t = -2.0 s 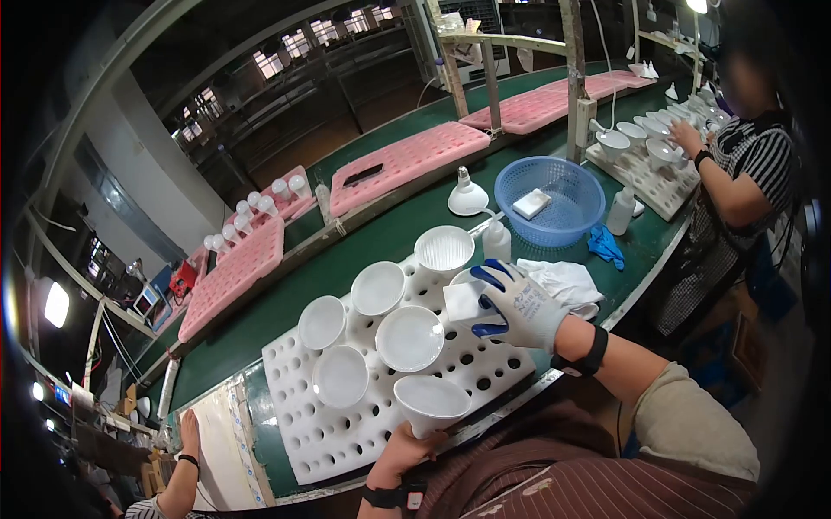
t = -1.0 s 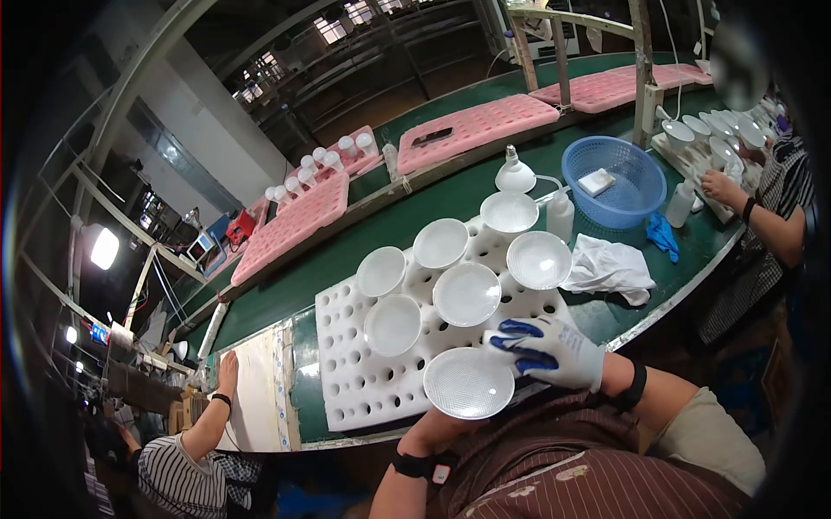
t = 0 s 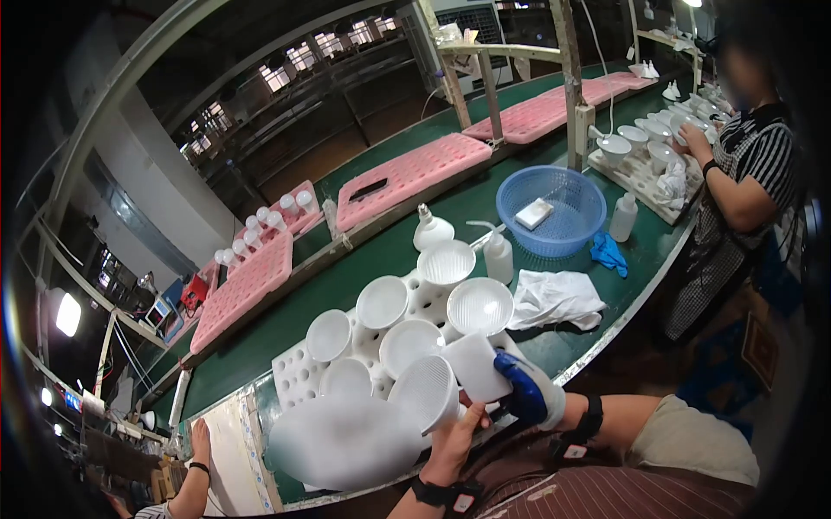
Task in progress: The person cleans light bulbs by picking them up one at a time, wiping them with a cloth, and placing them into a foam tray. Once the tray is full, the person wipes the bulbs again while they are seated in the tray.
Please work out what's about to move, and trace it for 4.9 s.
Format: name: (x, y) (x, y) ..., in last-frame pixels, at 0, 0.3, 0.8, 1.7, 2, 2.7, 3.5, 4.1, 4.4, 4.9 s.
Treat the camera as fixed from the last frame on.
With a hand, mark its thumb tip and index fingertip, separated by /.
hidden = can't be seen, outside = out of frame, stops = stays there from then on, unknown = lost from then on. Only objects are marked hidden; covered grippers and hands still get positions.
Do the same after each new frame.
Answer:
white reflector light bulb: (427, 396) (394, 413) (366, 419) (377, 417) (385, 412) (370, 415) (413, 419) (483, 427) (455, 415) (439, 415)
white sponge pad: (476, 368) (440, 381) (408, 386) (421, 393) (432, 395) (415, 395) (461, 390) hidden hidden hidden
plastic squeeze bottle with bent spout: (499, 257) (499, 257) (503, 249) (478, 385) (477, 392) (518, 254) (495, 256) stops
left hand: (478, 403)/(475, 391) (448, 411)/(446, 406) (416, 419)/(411, 416) (429, 419)/(419, 415) (436, 418)/(427, 413) (421, 428)/(412, 423) (461, 424)/(453, 420) (490, 448)/(487, 433) (481, 440)/(477, 427) (448, 442)/(433, 430)
right hand: (497, 369)/(480, 361) (517, 289)/(517, 251) (495, 261)/(501, 235) (480, 413)/(481, 374) (484, 421)/(481, 382) (509, 268)/(515, 240) (491, 372)/(480, 335) (468, 411)/(441, 391) (486, 421)/(458, 396) (508, 367)/(493, 352)

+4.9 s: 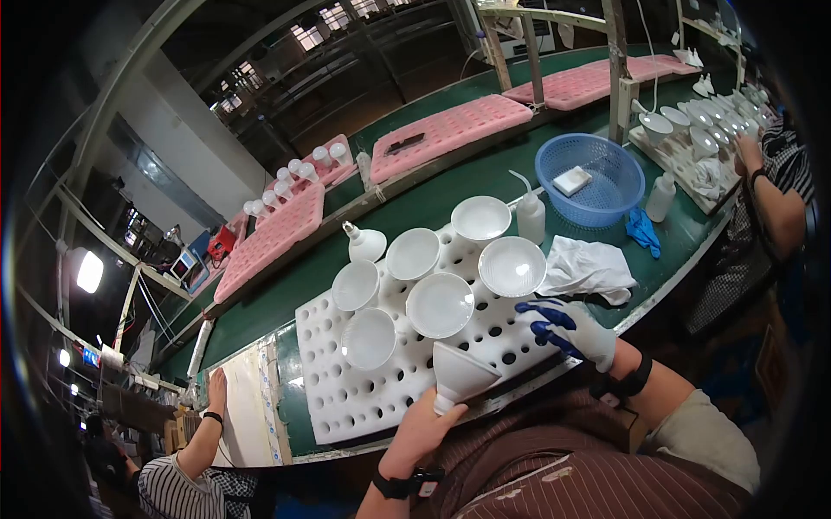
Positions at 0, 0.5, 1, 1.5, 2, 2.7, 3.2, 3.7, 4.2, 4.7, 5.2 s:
white reflector light bulb: (460, 375) (491, 343) (487, 341) (496, 347) (494, 350) (493, 350) (472, 353) (485, 356) (484, 354) (492, 349) (483, 348)
left hand: (465, 403)/(451, 390) (461, 342)/(455, 349) (460, 322)/(452, 333) (502, 347)/(496, 335) (480, 335)/(499, 336) (501, 352)/(495, 339) (444, 365)/(438, 366) (483, 384)/(472, 378) (488, 395)/(486, 383) (491, 391)/(487, 380) (486, 382)/(474, 374)
right hand: (535, 331)/(521, 314) (524, 366)/(512, 339) (537, 359)/(532, 331) (527, 377)/(520, 345) (525, 378)/(516, 347) (525, 377)/(516, 345) (519, 366)/(511, 337) (517, 384)/(503, 355) (520, 371)/(508, 343) (516, 382)/(499, 351) (523, 374)/(507, 343)

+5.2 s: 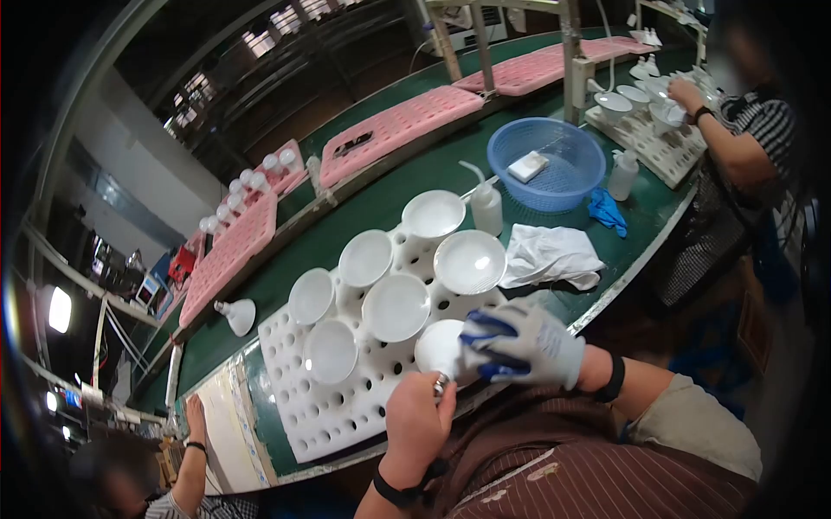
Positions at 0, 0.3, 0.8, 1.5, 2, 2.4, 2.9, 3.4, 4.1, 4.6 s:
white reflector light bulb: (445, 353) (466, 365) (468, 358) (452, 352) (464, 349) (476, 344) (497, 347) (486, 365) (441, 369) (444, 366)
white sponge pad: (473, 350) (476, 347) (482, 341) (491, 332) (505, 323) (514, 305) (494, 325) (468, 265) (439, 263) (422, 262)
left hand: (453, 387)/(439, 380) (449, 397)/(437, 392) (461, 402)/(453, 390) (442, 386)/(428, 378) (457, 389)/(444, 380) (473, 395)/(470, 384) (499, 401)/(510, 389) (463, 403)/(451, 393) (415, 401)/(402, 394) (420, 401)/(411, 391)
right hand: (491, 375)/(470, 345) (505, 347)/(491, 315) (510, 347)/(495, 316) (498, 356)/(483, 321) (514, 350)/(499, 314) (518, 337)/(502, 305) (513, 345)/(493, 317) (481, 282)/(463, 257) (376, 268)/(393, 251) (542, 264)/(539, 241)

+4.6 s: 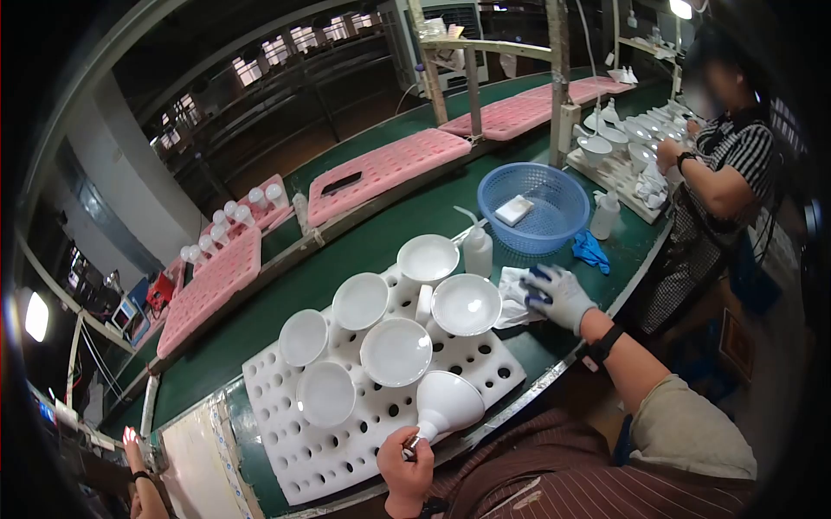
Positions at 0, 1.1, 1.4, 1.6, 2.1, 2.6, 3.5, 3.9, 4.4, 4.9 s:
white reflector light bulb: (445, 405) (458, 434) (417, 429) (400, 431) (433, 455) (437, 449) (436, 436) (417, 425) (374, 434) (396, 429)
white cloth: (523, 296) (492, 395) (477, 395) (471, 404) (470, 395) (484, 392) (446, 383) (435, 377) (456, 385) (435, 389)
left hand: (423, 441)/(413, 432) (418, 412)/(440, 414) (365, 426)/(379, 428) (348, 432)/(362, 434) (395, 430)/(416, 426) (379, 433)/(394, 439) (413, 469)/(443, 405) (469, 454)/(375, 413) (343, 477)/(377, 414) (364, 473)/(398, 413)
right hand: (533, 303)/(529, 282) (474, 367)/(461, 365) (490, 356)/(472, 358) (480, 392)/(458, 370) (450, 379)/(441, 355) (464, 366)/(447, 358) (434, 380)/(421, 355) (434, 386)/(423, 371) (470, 374)/(458, 338) (448, 402)/(438, 354)

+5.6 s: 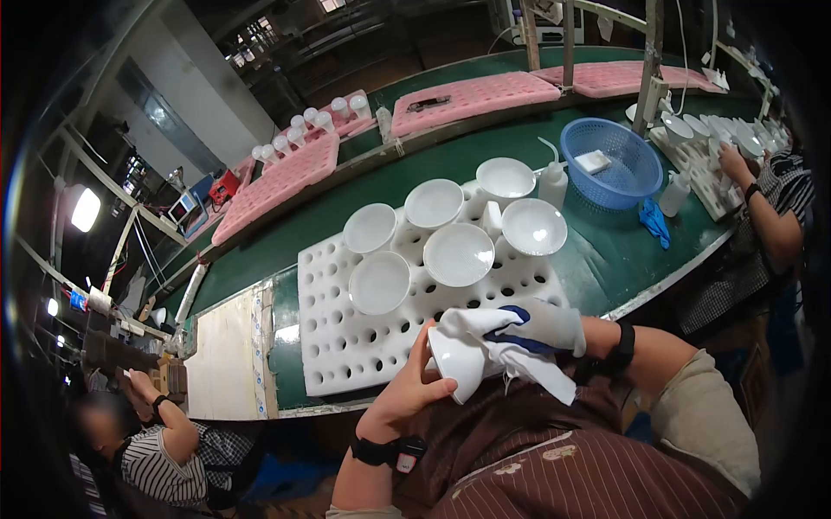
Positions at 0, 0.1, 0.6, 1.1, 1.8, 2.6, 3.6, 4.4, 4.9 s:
white reflector light bulb: (460, 359) (457, 344) (406, 345) (455, 371) (452, 359) (403, 343) (431, 323) (437, 330) (406, 354)
white cloth: (506, 348) (505, 334) (490, 375) (427, 336) (468, 271) (473, 303) (469, 294) (470, 309) (471, 310)
left hand: (454, 384)/(430, 323) (440, 380)/(419, 327) (433, 358)/(444, 353) (478, 397)/(467, 401) (474, 418)/(487, 405) (448, 379)/(445, 371) (390, 361)/(388, 330) (420, 352)/(416, 314) (357, 347)/(402, 308)
right hand: (494, 342)/(485, 332) (491, 339)/(483, 332) (472, 369)/(466, 358) (428, 346)/(414, 292) (459, 277)/(448, 254) (478, 345)/(455, 314) (454, 348)/(446, 310) (461, 358)/(457, 328) (469, 306)/(467, 308)

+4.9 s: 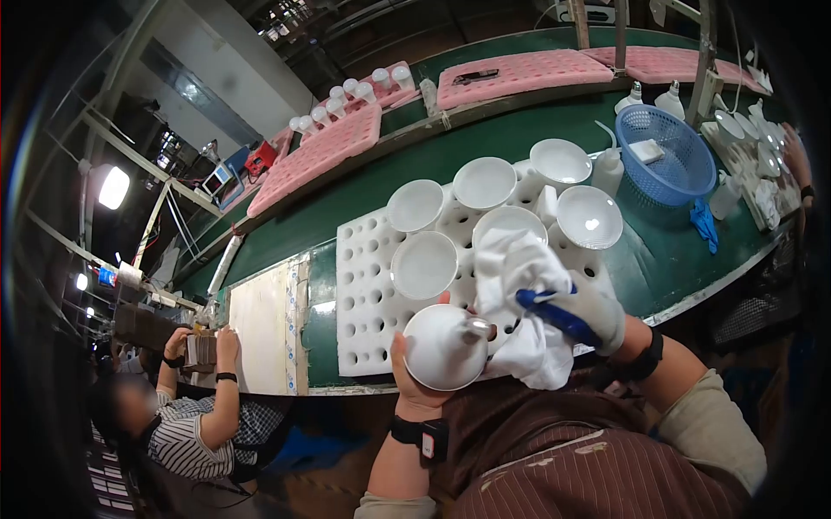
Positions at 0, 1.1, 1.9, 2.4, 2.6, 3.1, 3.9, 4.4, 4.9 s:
white reflector light bulb: (448, 345) (451, 322) (470, 383) (369, 363) (369, 364) (358, 361) (409, 371) (407, 365) (541, 351)
white cloth: (522, 305) (497, 318) (498, 310) (577, 284) (573, 288) (570, 283) (555, 271) (578, 283) (551, 287)
left hand: (397, 337)/(446, 295) (433, 340)/(412, 321) (453, 339)/(477, 337) (346, 353)/(364, 339) (356, 345)/(367, 349) (369, 344)/(378, 351) (420, 348)/(433, 357) (420, 347)/(433, 355) (533, 372)/(523, 353)
right hand: (521, 302)/(518, 302) (491, 358)/(493, 338) (493, 355)/(482, 333) (579, 312)/(572, 298) (576, 311)/(572, 296) (570, 315)/(564, 301) (552, 300)/(547, 273) (577, 313)/(567, 288) (556, 324)/(545, 301)

